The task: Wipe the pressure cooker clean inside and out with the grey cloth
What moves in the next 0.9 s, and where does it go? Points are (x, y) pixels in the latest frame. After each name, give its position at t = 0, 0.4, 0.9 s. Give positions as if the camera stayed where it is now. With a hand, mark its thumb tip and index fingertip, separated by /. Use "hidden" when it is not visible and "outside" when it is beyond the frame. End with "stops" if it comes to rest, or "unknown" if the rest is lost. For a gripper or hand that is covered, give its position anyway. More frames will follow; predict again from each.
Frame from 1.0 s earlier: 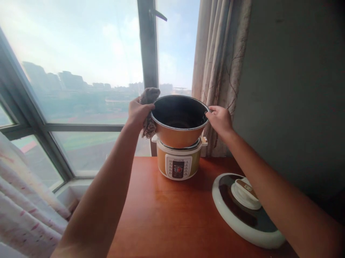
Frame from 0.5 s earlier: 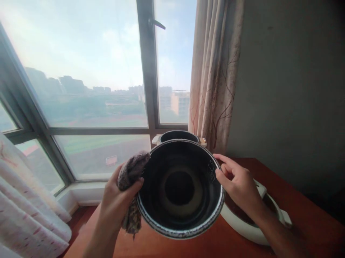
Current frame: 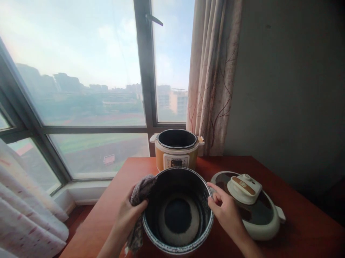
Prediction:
grey cloth: (140, 204) (142, 204) (143, 196)
left hand: (150, 197)/(148, 182) (150, 195)/(149, 182) (151, 189)/(149, 177)

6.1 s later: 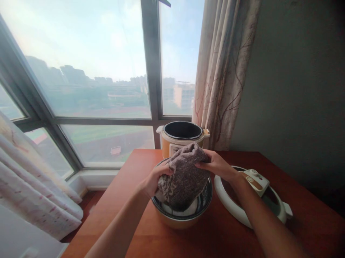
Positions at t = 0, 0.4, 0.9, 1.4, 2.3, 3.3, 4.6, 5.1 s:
black inner pot with orange exterior: (181, 209) (181, 209) (181, 209) (179, 187) (181, 189) (182, 192) stops
grey cloth: (183, 176) (188, 203) (192, 219) (191, 213) (191, 218) (199, 219) (194, 221) (194, 219)
left hand: (172, 173)/(177, 160) (166, 202)/(185, 199) (162, 215)/(181, 206) (164, 212)/(166, 214) (160, 218)/(173, 208) (149, 190)/(164, 186) (155, 197)/(166, 194) (152, 191)/(162, 186)
right hand: (195, 164)/(190, 155) (199, 198)/(192, 192) (206, 236)/(201, 219) (189, 246)/(188, 213) (185, 249)/(187, 226) (196, 245)/(200, 224) (191, 250)/(196, 223) (190, 240)/(195, 222)

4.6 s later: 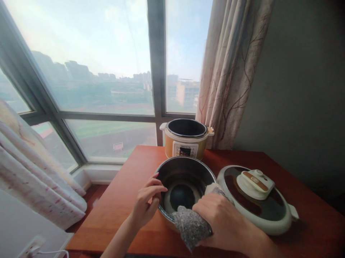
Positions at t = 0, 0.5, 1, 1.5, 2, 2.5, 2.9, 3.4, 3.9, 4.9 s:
black inner pot with orange exterior: (184, 191) (184, 190) (187, 187) (185, 186) (184, 189) (186, 185) (184, 186) (182, 189) (187, 184) (183, 187)
grey cloth: (197, 219) (197, 217) (193, 215) (191, 216) (196, 216) (191, 213) (193, 215) (196, 214) (193, 213) (199, 211)
left hand: (158, 193)/(169, 191) (155, 188)/(165, 183) (167, 210)/(177, 209) (158, 194)/(163, 201) (155, 189)/(165, 187) (166, 205)/(175, 207) (158, 195)/(163, 203) (150, 186)/(161, 183) (168, 207)/(176, 210) (156, 184)/(161, 191)
right hand: (193, 248)/(199, 221) (193, 237)/(198, 220) (182, 235)/(190, 220) (185, 242)/(192, 220) (192, 236)/(196, 218) (183, 231)/(190, 216) (189, 240)/(194, 217) (192, 235)/(197, 217) (185, 230)/(193, 217) (196, 233)/(201, 213)

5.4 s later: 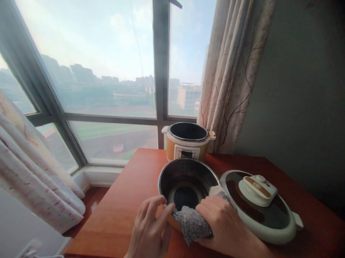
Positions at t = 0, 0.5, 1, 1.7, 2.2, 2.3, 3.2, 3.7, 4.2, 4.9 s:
grey cloth: (199, 219) (194, 218) (199, 223) (190, 218) (188, 218) (187, 218) (196, 218) (191, 222) (195, 222) (192, 220)
left hand: (164, 215)/(174, 207) (173, 197)/(165, 211) (164, 183)/(159, 190) (163, 197)/(160, 218) (170, 194)/(162, 213) (169, 193)/(160, 211) (162, 188)/(155, 206) (173, 197)/(164, 216) (166, 188)/(156, 203) (164, 187)/(158, 204)
right hand: (194, 234)/(200, 221) (185, 236)/(195, 223) (197, 248)/(201, 223) (182, 234)/(190, 223) (177, 234)/(184, 221) (178, 239)/(186, 222) (187, 238)/(199, 222) (180, 240)/(192, 227) (189, 246)/(198, 226) (185, 239)/(193, 224)

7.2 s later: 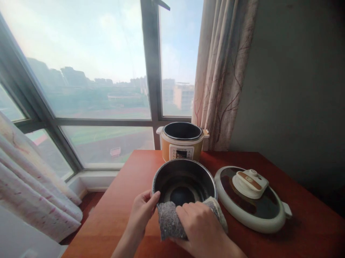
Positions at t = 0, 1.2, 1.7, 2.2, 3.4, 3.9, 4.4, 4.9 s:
grey cloth: (179, 219) (183, 221) (174, 220) (197, 216) (187, 221) (198, 223) (184, 220) (179, 219)
left hand: (162, 190)/(154, 205) (161, 192)/(153, 209) (159, 192)/(153, 205) (159, 182)/(150, 193) (160, 191)/(151, 203) (160, 186)/(153, 192) (158, 193)/(151, 210) (161, 192)/(153, 205)
right hand: (171, 241)/(179, 221) (177, 239)/(184, 225) (162, 237)/(171, 221) (200, 234)/(196, 213) (183, 248)/(183, 215) (201, 250)/(197, 220) (179, 237)/(184, 220) (171, 243)/(176, 217)

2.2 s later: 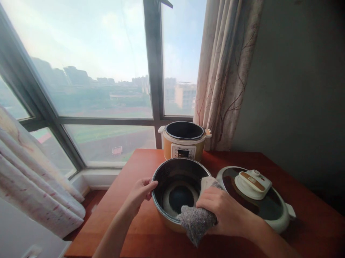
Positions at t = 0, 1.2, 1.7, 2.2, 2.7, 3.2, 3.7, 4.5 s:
grey cloth: (199, 216) (189, 220) (200, 223) (186, 219) (182, 218) (199, 217) (189, 221) (184, 226)
left hand: (161, 181)/(152, 192) (163, 190)/(153, 202) (163, 185)/(155, 190) (161, 192)/(153, 208) (163, 191)/(155, 204) (162, 183)/(154, 188) (153, 186)/(150, 207) (161, 193)/(152, 206)
right hand: (202, 233)/(198, 213) (185, 246)/(185, 214) (204, 250)/(199, 220) (182, 236)/(186, 219) (174, 242)/(178, 216) (202, 241)/(199, 215) (188, 241)/(193, 222) (183, 257)/(182, 218)

